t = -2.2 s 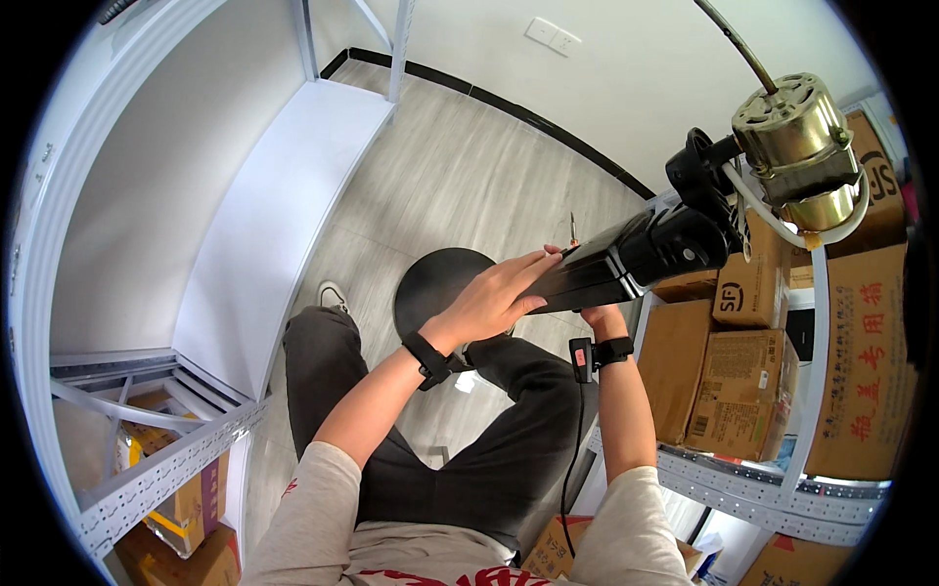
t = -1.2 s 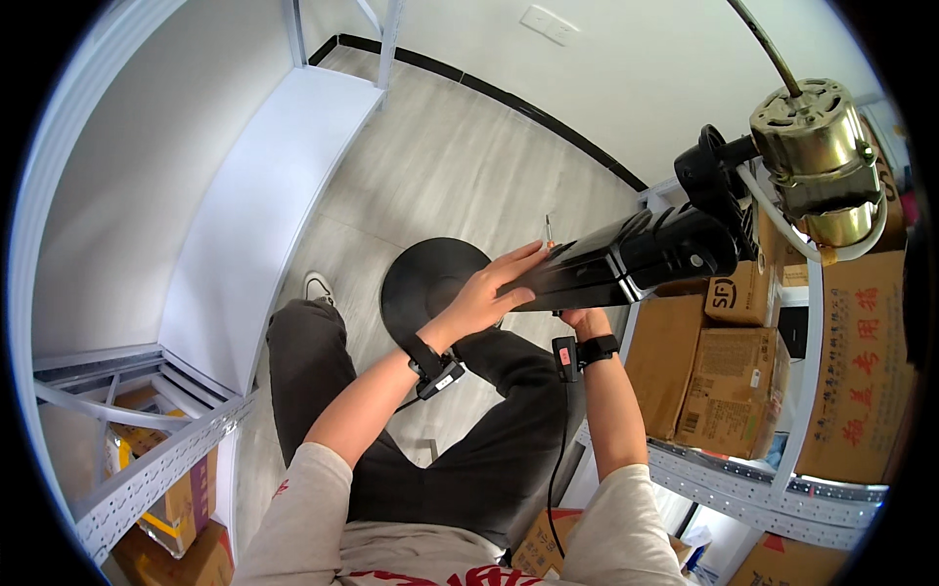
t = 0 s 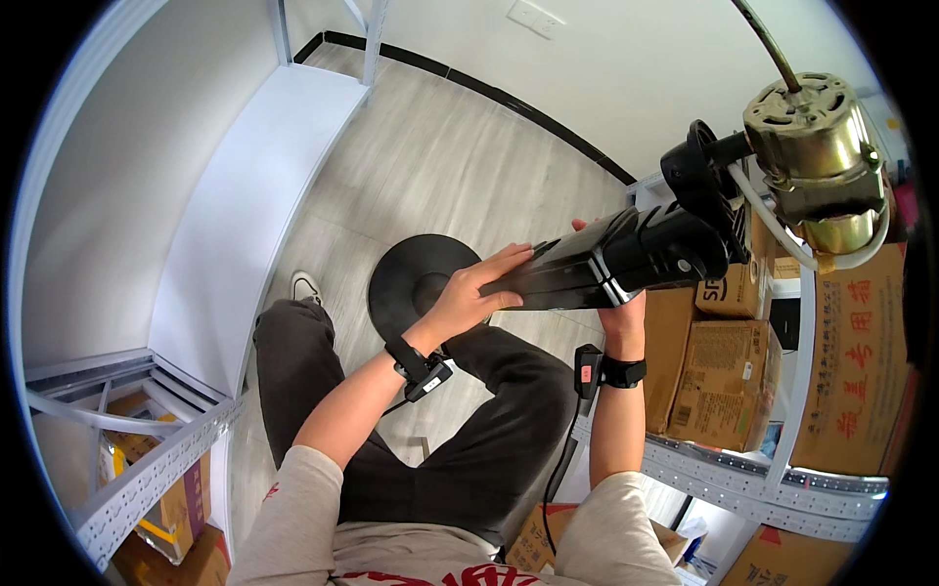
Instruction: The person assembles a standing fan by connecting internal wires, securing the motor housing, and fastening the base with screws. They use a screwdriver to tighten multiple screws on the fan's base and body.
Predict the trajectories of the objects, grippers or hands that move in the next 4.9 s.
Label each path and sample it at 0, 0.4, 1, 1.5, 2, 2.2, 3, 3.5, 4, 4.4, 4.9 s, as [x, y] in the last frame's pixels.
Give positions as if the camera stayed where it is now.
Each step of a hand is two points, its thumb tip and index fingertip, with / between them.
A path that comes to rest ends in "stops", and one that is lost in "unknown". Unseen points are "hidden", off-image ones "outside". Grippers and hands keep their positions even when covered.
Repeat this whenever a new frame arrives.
black standing fan body with motor and base: [594, 267] [596, 269] [600, 265] [597, 265] [596, 266] [597, 266] [599, 261] [594, 229] [531, 212] [523, 197] [527, 187]
red and black screwdriver: hidden hidden hidden hidden hidden hidden hidden [591, 278] [569, 249] [570, 220] [560, 209]
left hand: [521, 301]/[530, 251] [529, 319]/[534, 249] [502, 320]/[492, 254] [492, 299]/[495, 260] [492, 310]/[489, 261] [498, 312]/[488, 260] [563, 300]/[539, 230] [581, 285]/[575, 210] [515, 262]/[523, 186] [514, 236]/[516, 159] [552, 204]/[534, 142]
right hand: [619, 247]/[595, 219] [598, 255]/[595, 223] [616, 251]/[607, 220] [617, 257]/[609, 219] [617, 256]/[607, 217] [613, 254]/[603, 215] [589, 258]/[583, 223] [600, 256]/[595, 245] [534, 241]/[546, 227] [535, 216]/[548, 190] [524, 213]/[539, 184]

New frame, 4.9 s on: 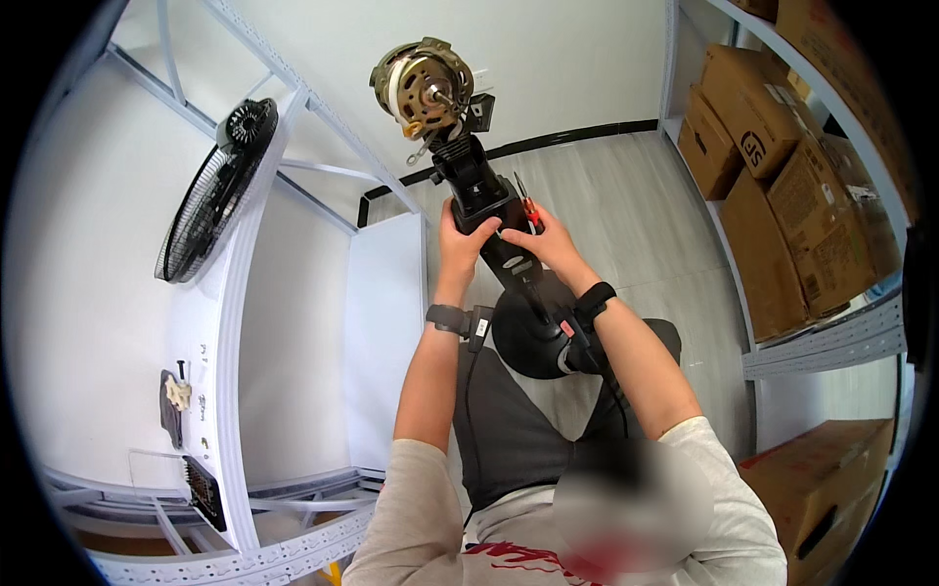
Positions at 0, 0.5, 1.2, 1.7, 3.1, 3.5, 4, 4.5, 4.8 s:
black standing fan body with motor and base: [491, 220] [494, 220] [492, 217] [487, 221] [518, 194] [510, 184] [509, 193] stops
red and black screwdriver: [531, 212] [529, 210] [525, 217] [516, 233] [557, 199] [549, 191] [551, 186] [549, 182] [555, 229]
left hand: [497, 221]/[471, 196] [494, 216]/[468, 194] [487, 219]/[459, 192] [477, 249]/[451, 218] [523, 205]/[498, 169] [518, 197]/[497, 170] [519, 189]/[494, 172] stops
right hand: [502, 234]/[512, 207] [500, 232]/[512, 205] [493, 235]/[510, 207] [490, 256]/[509, 219] [529, 219]/[535, 195] [525, 212]/[531, 185] [530, 196]/[532, 178] [526, 194]/[531, 177] [531, 242]/[536, 216]

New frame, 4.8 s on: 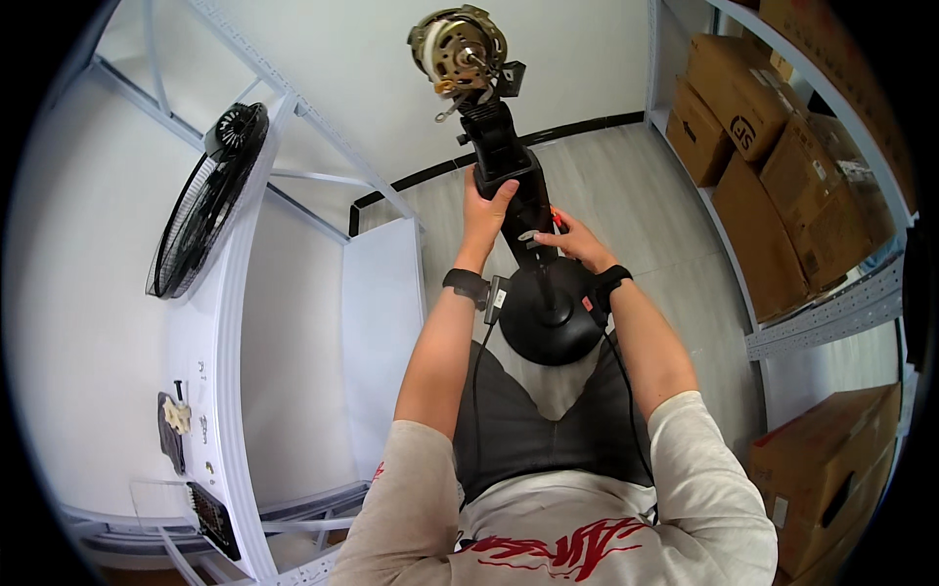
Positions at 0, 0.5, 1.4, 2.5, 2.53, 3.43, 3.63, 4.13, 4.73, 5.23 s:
red and black screwdriver: [558, 221] [551, 221] [583, 205] [310, 299] [287, 323] [213, 394] [208, 391] [251, 380] [253, 379] [210, 404]
left hand: [516, 179]/[492, 165] [528, 234]/[504, 206] [529, 235]/[512, 209] [339, 287]/[325, 274] [327, 300]/[315, 287] [287, 395]/[275, 370] [275, 400]/[264, 373] [242, 415]/[236, 381] [266, 391]/[271, 373] [298, 396]/[297, 381]
right hand: [535, 236]/[537, 210] [532, 238]/[536, 213] [567, 213]/[566, 199] [330, 312]/[315, 294] [301, 329]/[282, 313] [223, 389]/[216, 382] [217, 387]/[209, 379] [262, 379]/[251, 370] [264, 378]/[255, 368] [217, 401]/[212, 393]

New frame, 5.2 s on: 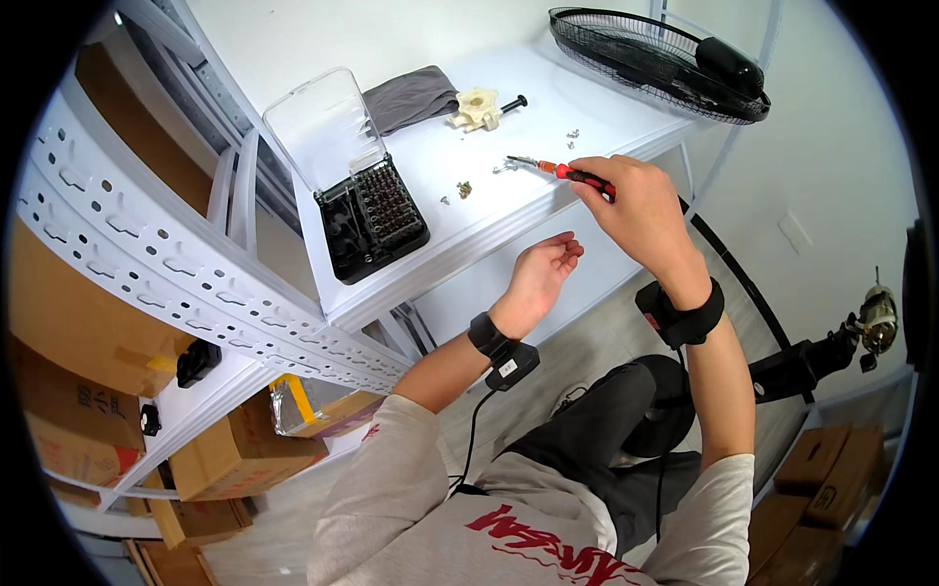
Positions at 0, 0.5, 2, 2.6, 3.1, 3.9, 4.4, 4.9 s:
red and black screwdriver: [565, 171] [574, 171] [590, 180] [556, 178] [660, 278] [756, 433] [750, 449] [743, 441]
bunch of small silver screws: [515, 164] [524, 161] [576, 252] [569, 253] [611, 257] [740, 388] [741, 408] [738, 391]
left hand: [562, 247]/[570, 237] [566, 237]/[580, 230] [575, 237]/[585, 234] [567, 236]/[580, 233] [598, 239]/[619, 236] [744, 379]/[751, 375] [743, 395]/[752, 394] [739, 378]/[746, 381]
right hand: [581, 184]/[579, 171] [593, 185]/[589, 169] [607, 194]/[606, 178] [577, 196]/[570, 174] [673, 296]/[673, 278] [751, 446]/[761, 436] [744, 463]/[753, 453] [738, 455]/[749, 445]

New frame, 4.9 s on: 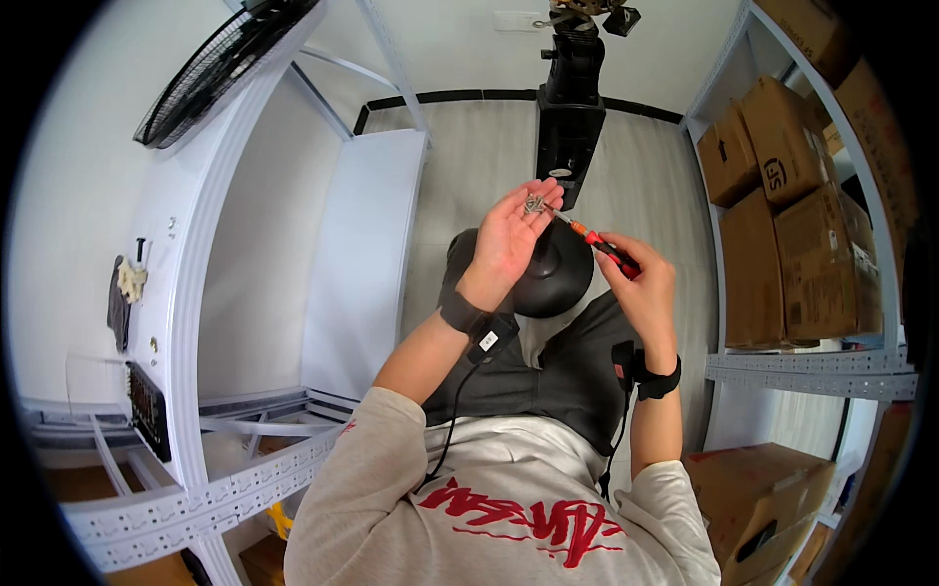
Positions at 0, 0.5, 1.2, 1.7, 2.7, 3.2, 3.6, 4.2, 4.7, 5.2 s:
black standing fan body with motor and base: [568, 135] [568, 135] [568, 135] [568, 135] [568, 135] [568, 135] [567, 131] [565, 132] [572, 155] [569, 134]
red and black screwdriver: [593, 239] [591, 245] [584, 250] [574, 247] [593, 235] [627, 178] [629, 160] [650, 179] [644, 188] [647, 187]
left hand: [522, 192]/[539, 183] [536, 204]/[540, 188] [534, 209]/[537, 195] [531, 203]/[535, 193] [505, 171]/[520, 177] [510, 116]/[522, 112] [560, 138]/[542, 111] [558, 135]/[537, 119] [572, 159]/[537, 146] [575, 135]/[536, 128]
right hand: [603, 256]/[607, 235] [601, 261]/[603, 241] [593, 269]/[594, 248] [589, 266]/[581, 246] [594, 254]/[603, 234] [627, 201]/[635, 183] [634, 186]/[641, 165] [657, 207]/[664, 184] [652, 217]/[658, 193] [655, 214]/[657, 192]

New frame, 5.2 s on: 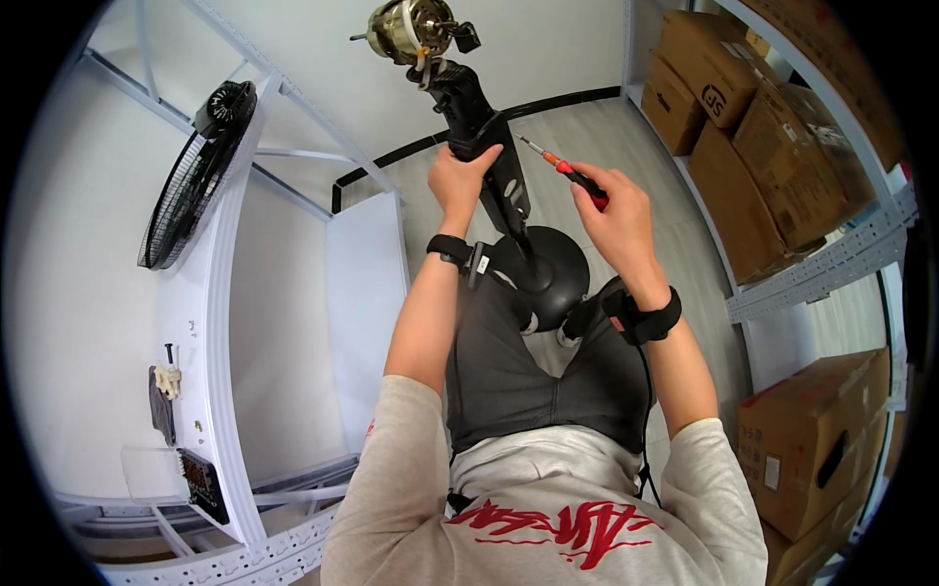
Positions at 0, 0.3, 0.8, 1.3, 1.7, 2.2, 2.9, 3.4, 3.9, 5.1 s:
red and black screwdriver: [563, 167] [563, 148] [553, 159] [548, 152] [545, 151] [534, 140] stops
left hand: [499, 149]/[467, 157] [500, 152]/[469, 160] [496, 168]/[468, 167] stops
right hand: [579, 187]/[575, 167] [578, 169]/[576, 149] [570, 177]/[566, 156] [566, 171]/[562, 150] [565, 170]/[559, 147] [553, 154]/[553, 139] [553, 158]/[564, 143] [544, 152]/[562, 143] stops

